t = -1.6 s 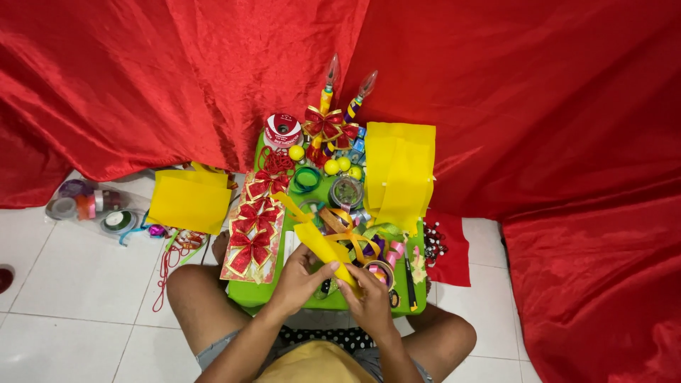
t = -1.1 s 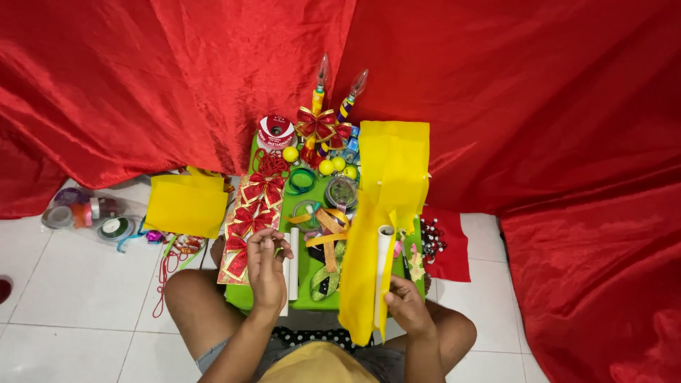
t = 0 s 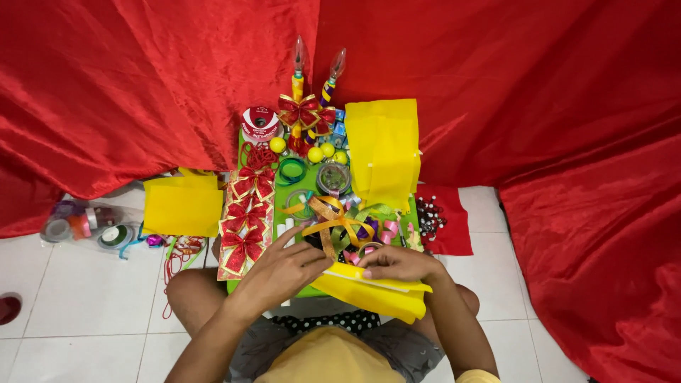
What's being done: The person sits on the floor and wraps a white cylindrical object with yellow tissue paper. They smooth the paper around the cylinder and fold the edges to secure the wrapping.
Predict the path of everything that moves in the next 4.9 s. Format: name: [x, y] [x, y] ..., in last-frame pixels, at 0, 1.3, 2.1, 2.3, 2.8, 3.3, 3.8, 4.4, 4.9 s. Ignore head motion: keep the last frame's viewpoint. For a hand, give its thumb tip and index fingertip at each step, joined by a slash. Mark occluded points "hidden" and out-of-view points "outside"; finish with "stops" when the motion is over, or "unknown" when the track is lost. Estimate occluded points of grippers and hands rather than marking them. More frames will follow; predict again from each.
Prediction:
yellow tissue paper sheet: [369, 293] [350, 272] [341, 267] [340, 268] [341, 266] [343, 266] [345, 267] [340, 274] [341, 280]
white cylindrical tube: [356, 280] [340, 258] [336, 268] [335, 266] [337, 264] [335, 262] [325, 258] hidden hidden
left hand: [325, 272]/[328, 266] [306, 263]/[313, 252] [298, 250]/[311, 249] [294, 252]/[310, 248] [289, 252]/[313, 244] [296, 248]/[314, 240] [303, 266]/[300, 231] [300, 266]/[308, 252] [301, 274]/[308, 257]
right hand: [364, 271]/[352, 275] [372, 270]/[357, 253] [366, 280]/[350, 258] [365, 279]/[350, 258] [360, 281]/[348, 254] [357, 271]/[345, 256] [368, 268]/[358, 251] [366, 272]/[356, 257] [362, 277]/[355, 260]

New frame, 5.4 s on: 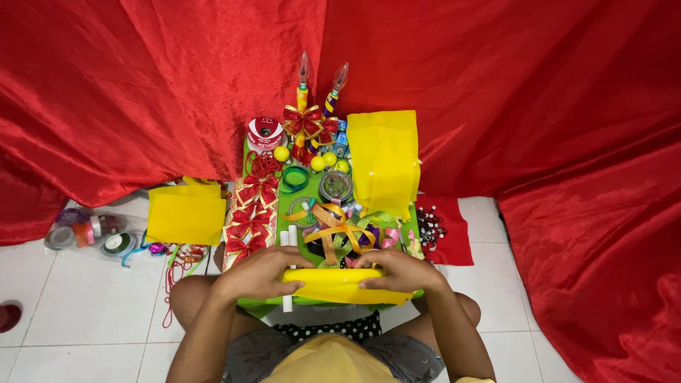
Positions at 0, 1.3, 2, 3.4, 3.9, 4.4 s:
yellow tissue paper sheet: [340, 286] [314, 209] [310, 239] [319, 239] [316, 234] [316, 230]
left hand: [299, 284]/[311, 269] [309, 241]/[302, 224] [312, 254]/[299, 239] [301, 247]/[300, 229] stops
right hand: [360, 287]/[354, 272] [344, 275]/[359, 251] [333, 271]/[332, 260] [321, 280]/[317, 271] [322, 276]/[323, 264] [324, 278]/[324, 266]

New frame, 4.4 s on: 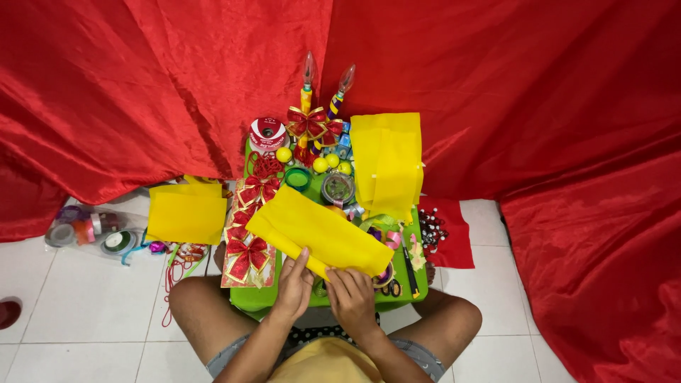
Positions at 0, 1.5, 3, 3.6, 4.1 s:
yellow tissue paper sheet: [318, 233] [320, 234] [324, 256] [308, 237] [308, 234]
left hand: [306, 251]/[307, 231] [315, 256]/[319, 239] [313, 263]/[325, 248] [308, 253]/[314, 243] [313, 255]/[319, 240]
right hand: [327, 282]/[327, 270] [329, 283]/[330, 268] [352, 269]/[346, 259] [341, 278]/[350, 266] [327, 280]/[328, 270]

